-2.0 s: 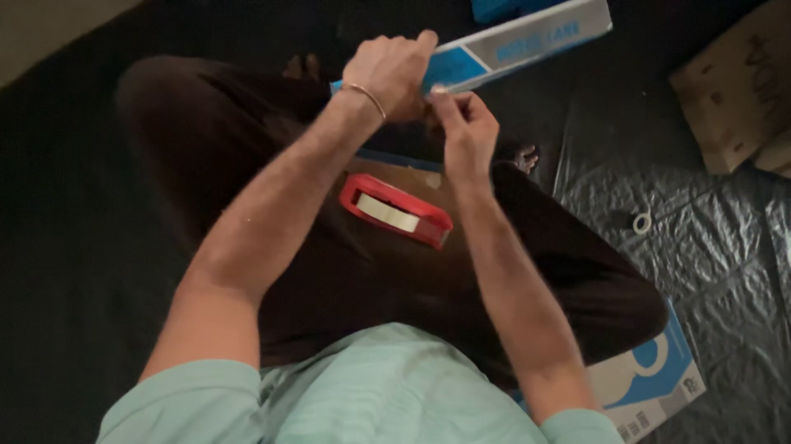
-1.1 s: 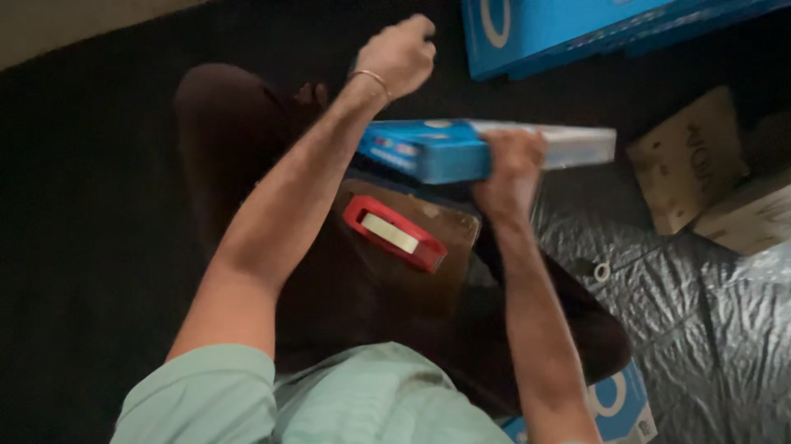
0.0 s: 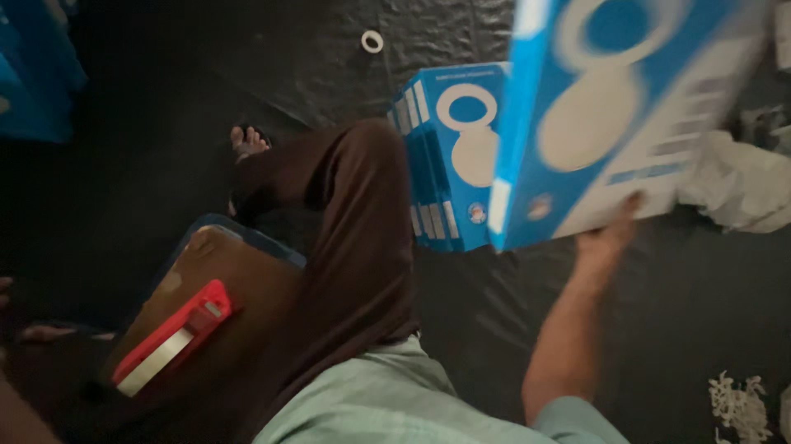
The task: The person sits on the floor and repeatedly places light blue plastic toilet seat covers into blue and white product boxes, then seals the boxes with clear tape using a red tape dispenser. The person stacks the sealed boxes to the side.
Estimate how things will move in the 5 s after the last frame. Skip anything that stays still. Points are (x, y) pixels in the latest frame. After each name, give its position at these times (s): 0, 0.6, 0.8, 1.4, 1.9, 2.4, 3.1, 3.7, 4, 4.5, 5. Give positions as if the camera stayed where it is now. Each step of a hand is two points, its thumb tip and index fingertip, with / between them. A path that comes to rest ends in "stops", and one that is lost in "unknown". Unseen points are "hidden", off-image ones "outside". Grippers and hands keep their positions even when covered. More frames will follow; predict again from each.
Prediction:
blue and white product box: (618, 123) (509, 160) (391, 57) stops
blue and white product box: hidden hidden hidden (54, 104) (54, 104) (54, 104) outside (156, 71) (142, 102) (151, 100) (160, 109)
blue stool with brown top: (204, 314) (204, 314) (204, 314) (204, 316) (145, 200) (153, 189) (80, 168) stops
right hand: (637, 196)/(620, 186) (517, 222)/(516, 230) (514, 200)/(534, 195) (31, 168)/(19, 165) (43, 55)/(42, 51) outside outside outside outside outside outside

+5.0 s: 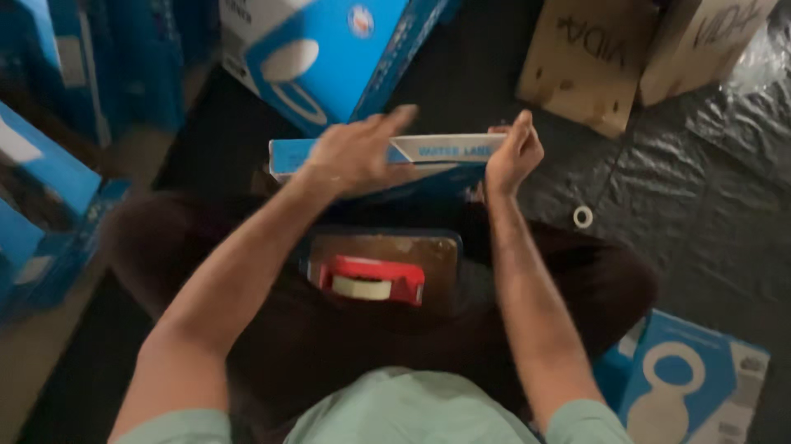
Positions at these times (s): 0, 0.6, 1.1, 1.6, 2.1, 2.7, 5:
blue and white product box: (395, 166) (402, 153) (402, 159) (400, 162) (389, 134) (380, 152) outside
left hand: (404, 164)/(403, 111) (432, 164)/(453, 118) (432, 167)/(452, 125) (417, 163)/(451, 122) (413, 138)/(408, 85) (359, 168)/(348, 140) unknown
right hand: (524, 112)/(504, 131) (411, 308)/(402, 276) (438, 293)/(440, 291) (458, 151)/(448, 153) (430, 234)/(429, 228) (452, 294)/(461, 290) outside

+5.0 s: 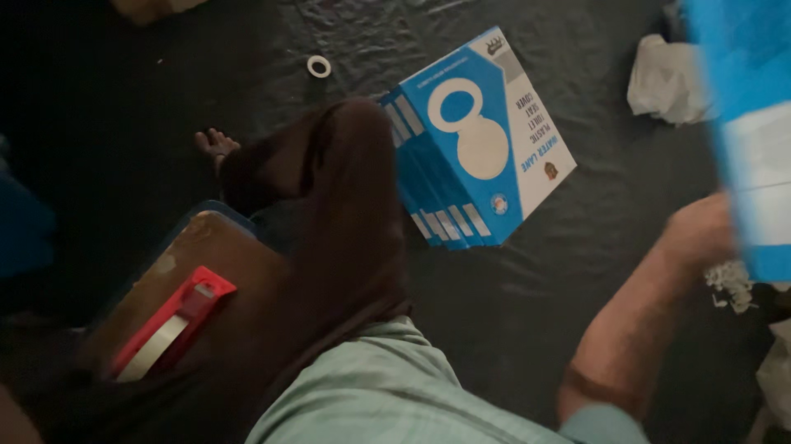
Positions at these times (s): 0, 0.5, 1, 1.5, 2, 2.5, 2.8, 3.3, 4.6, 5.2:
blue and white product box: (748, 136) (508, 140) (507, 127) (416, 124) stops
right hand: (704, 179)/(743, 168) (553, 227)/(544, 233) (536, 203)/(541, 219) (330, 47)/(342, 22) outside (127, 113)/(121, 95) (92, 94)/(121, 42) (105, 83)/(104, 71) (118, 157)/(137, 148) (240, 263)/(243, 260)

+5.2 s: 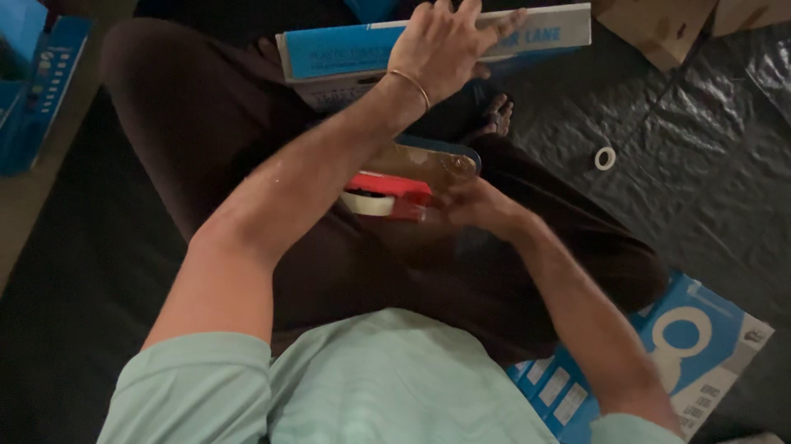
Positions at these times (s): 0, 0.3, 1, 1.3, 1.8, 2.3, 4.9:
blue and white product box: (433, 52) (437, 49) (434, 49) (422, 26) (414, 27) (418, 18) (674, 384)
left hand: (485, 60)/(526, 1) (481, 64)/(523, 6) (468, 61)/(525, 27) (456, 48)/outside (364, 59)/outside (370, 57)/outside unknown
right hand: (443, 217)/(439, 213) (439, 202)/(444, 195) (496, 56)/(489, 64) (452, 132)/(457, 133) (431, 215)/(446, 211) (458, 173)/(458, 169) (554, 435)/outside

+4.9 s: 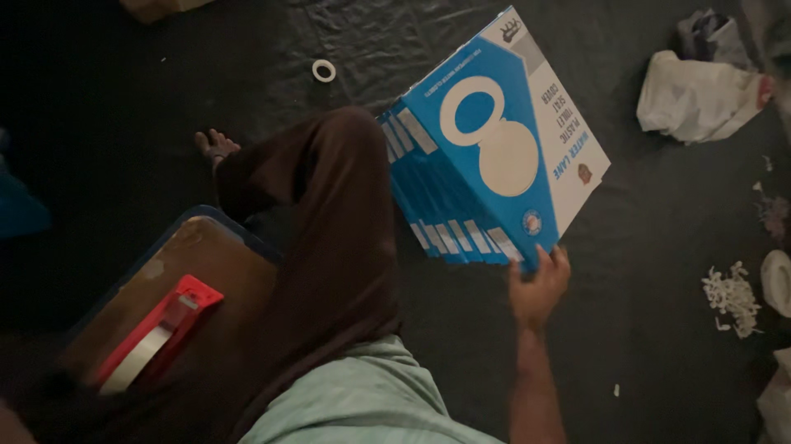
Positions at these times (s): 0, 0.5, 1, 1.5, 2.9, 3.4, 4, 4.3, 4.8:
blue and white product box: (507, 138) (518, 132) (525, 128) (426, 70) stops
blue and white product box: outside outside outside outside (123, 159) (112, 165) (102, 169) (101, 177) (140, 175)
right hand: (512, 260)/(538, 245) (447, 154)/(479, 105) (469, 156)/(495, 111) outside outside (67, 59)/(87, 33) (54, 61)/(45, 25) outside/(89, 28) (35, 111)/(60, 107)

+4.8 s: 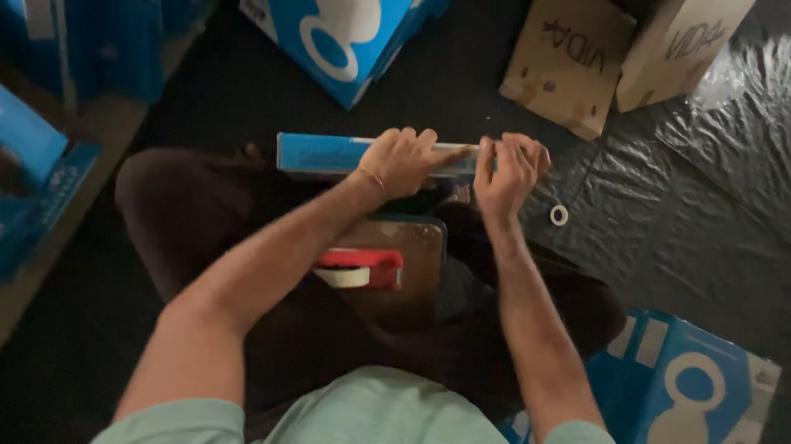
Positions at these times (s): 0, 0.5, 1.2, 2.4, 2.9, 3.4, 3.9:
blue and white product box: (402, 158) (401, 135) (391, 141) (381, 115) (384, 115) (400, 108) (406, 120)
left hand: (435, 176)/(467, 139) (437, 152)/(463, 111) (425, 146)/(446, 97) (340, 155)/(330, 99) (342, 153)/(333, 105) (352, 160)/(337, 113) (352, 104)/(350, 131)
right hand: (485, 142)/(492, 148) (392, 278)/(384, 267) (450, 177)/(453, 186) (406, 283)/(414, 280) (421, 242)/(422, 238) (362, 130)/(358, 137) (354, 162)/(368, 140)

